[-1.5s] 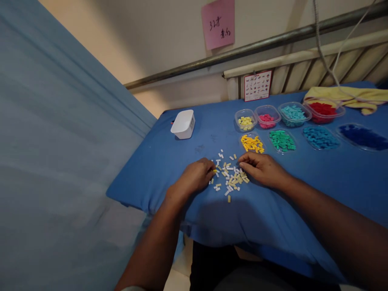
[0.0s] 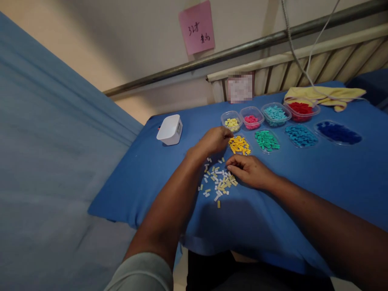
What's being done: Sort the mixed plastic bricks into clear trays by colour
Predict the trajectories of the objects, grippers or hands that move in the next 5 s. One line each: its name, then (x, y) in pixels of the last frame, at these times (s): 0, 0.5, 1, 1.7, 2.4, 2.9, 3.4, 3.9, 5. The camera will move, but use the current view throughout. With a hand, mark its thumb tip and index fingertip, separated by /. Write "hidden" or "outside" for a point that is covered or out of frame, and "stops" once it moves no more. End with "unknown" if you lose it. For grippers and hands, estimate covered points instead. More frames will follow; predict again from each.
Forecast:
bunch of white plastic bricks: (214, 176) (214, 176) (214, 176) (214, 176) (214, 176) (219, 184) (216, 181) (204, 173) (221, 177)
left hand: (226, 140)/(232, 139) (194, 181)/(201, 175) (190, 181)/(195, 180) (233, 145)/(239, 142) (198, 176)/(204, 173) (218, 173)/(222, 173) (211, 173)/(215, 172) (195, 168)/(201, 166) (215, 178)/(220, 177)
right hand: (228, 168)/(227, 170) (228, 169)/(226, 170) (229, 169)/(227, 170) (229, 168)/(227, 168) (232, 169)/(229, 168) (232, 176)/(225, 170) (231, 170)/(225, 167) (231, 177)/(227, 176) (232, 177)/(228, 176)

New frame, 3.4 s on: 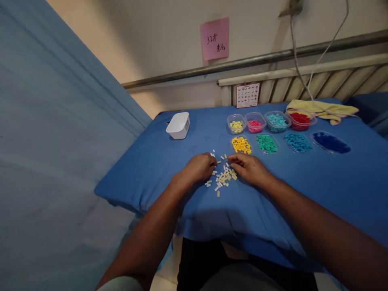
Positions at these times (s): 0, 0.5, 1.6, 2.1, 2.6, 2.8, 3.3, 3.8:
bunch of white plastic bricks: (217, 173) (207, 165) (222, 169) (216, 164) (214, 163) (212, 164) (208, 163) (208, 163)
bunch of beige plastic bricks: (226, 176) (226, 176) (226, 176) (228, 181) (230, 183) (231, 183) (228, 182) (224, 180)
left hand: (212, 166)/(216, 167) (199, 160)/(204, 159) (217, 170)/(220, 171) (217, 175)/(219, 176) (216, 176)/(220, 178) (207, 171)/(211, 172) (222, 193)/(221, 187) (220, 189)/(221, 183)
right hand: (231, 165)/(226, 161) (231, 170)/(227, 169) (232, 171)/(228, 170) (235, 175)/(234, 178) (232, 181)/(233, 182) (234, 180)/(232, 181) (233, 187)/(233, 189) (228, 191)/(231, 193)

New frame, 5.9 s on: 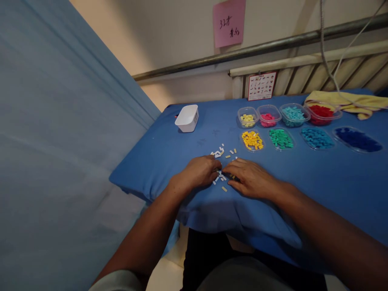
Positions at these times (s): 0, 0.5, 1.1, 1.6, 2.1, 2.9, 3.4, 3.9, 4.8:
bunch of white plastic bricks: (219, 160) (219, 163) (220, 166) (230, 161) (228, 157) (219, 163) (218, 157) (224, 155) (213, 158)
bunch of beige plastic bricks: (233, 176) (230, 174) (234, 167) (246, 179) stops
left hand: (216, 172)/(220, 171) (213, 167)/(219, 169) (212, 170)/(220, 173) (222, 169)/(229, 171) (230, 166)/(233, 167) (217, 171)/(223, 169) (218, 168)/(219, 168) (228, 160)/(227, 156) (209, 157)/(214, 156)
right hand: (229, 182)/(222, 175) (228, 178)/(224, 175) (235, 179)/(234, 180) (250, 161)/(246, 163) (244, 174)/(242, 175) (241, 159)/(237, 157) (241, 158)/(234, 154) (241, 156)/(231, 147) (244, 169)/(243, 170)

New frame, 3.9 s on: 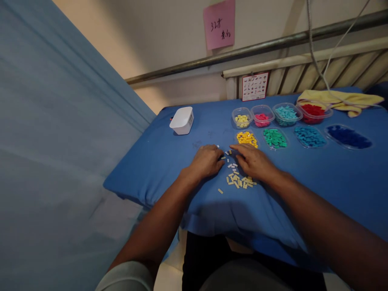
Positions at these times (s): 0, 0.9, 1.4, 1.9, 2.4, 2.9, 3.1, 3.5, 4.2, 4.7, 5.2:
bunch of white plastic bricks: (221, 157) (209, 160) (210, 161) (212, 160) (210, 162) (229, 162) (227, 158) (218, 152) (216, 148) (214, 145) (214, 145)
bunch of beige plastic bricks: (241, 181) (241, 181) (241, 181) (241, 181) (241, 181) (241, 181) (241, 181) (241, 181) (232, 181) (225, 175) (218, 170)
left hand: (224, 162)/(223, 158) (205, 159)/(210, 159) (206, 157)/(208, 157) (210, 157)/(214, 156) (212, 181)/(209, 155) (228, 155)/(229, 145) (228, 143)/(233, 141) (220, 129)/(226, 134) (226, 138)/(225, 140) (191, 149)/(192, 143) (192, 149)/(193, 142)
right hand: (237, 157)/(226, 149) (240, 170)/(239, 172) (242, 163)/(242, 167) (240, 168)/(239, 171) (238, 175)/(230, 177) (231, 168)/(230, 158) (231, 160)/(230, 158) (225, 148)/(223, 142) (228, 194)/(223, 171) (206, 185)/(204, 174) (218, 166)/(211, 163)

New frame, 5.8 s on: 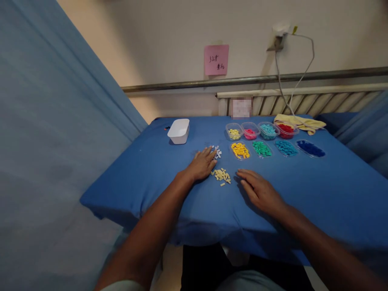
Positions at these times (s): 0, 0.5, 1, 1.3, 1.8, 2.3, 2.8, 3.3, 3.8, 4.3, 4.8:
left hand: (216, 162)/(216, 152) (227, 174)/(227, 169) (232, 176)/(232, 173) (222, 171)/(217, 154) (218, 168)/(204, 147) (218, 169)/(205, 148) (218, 170)/(208, 149) (217, 170)/(206, 150) (216, 171)/(207, 151) (208, 162)/(206, 153) (233, 171)/(231, 171)
right hand: (242, 183)/(233, 175) (244, 193)/(238, 186) (241, 190)/(235, 184) (238, 176)/(238, 153) (236, 164)/(241, 142) (233, 169)/(238, 145) (234, 170)/(238, 147) (233, 170)/(237, 148) (235, 170)/(237, 148) (234, 171)/(231, 158) (256, 180)/(249, 175)

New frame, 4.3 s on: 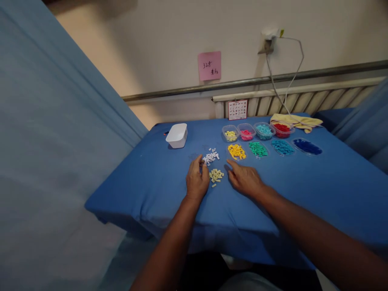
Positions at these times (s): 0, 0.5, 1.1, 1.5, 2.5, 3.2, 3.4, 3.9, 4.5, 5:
left hand: (205, 165)/(202, 156) (229, 173)/(228, 173) (220, 159)/(219, 151) (218, 155)/(218, 150) (219, 159)/(211, 146) (209, 153)/(210, 151) (212, 184)/(214, 166) (213, 177)/(218, 174) (191, 145)/(193, 143) (214, 155)/(215, 150)
right hand: (230, 172)/(227, 160) (251, 181)/(245, 176) (283, 194)/(278, 188) (287, 200)/(281, 196) (223, 165)/(223, 146) (224, 170)/(220, 169) (219, 177)/(214, 163) (220, 176)/(213, 169) (221, 169)/(218, 168) (235, 154)/(240, 146)

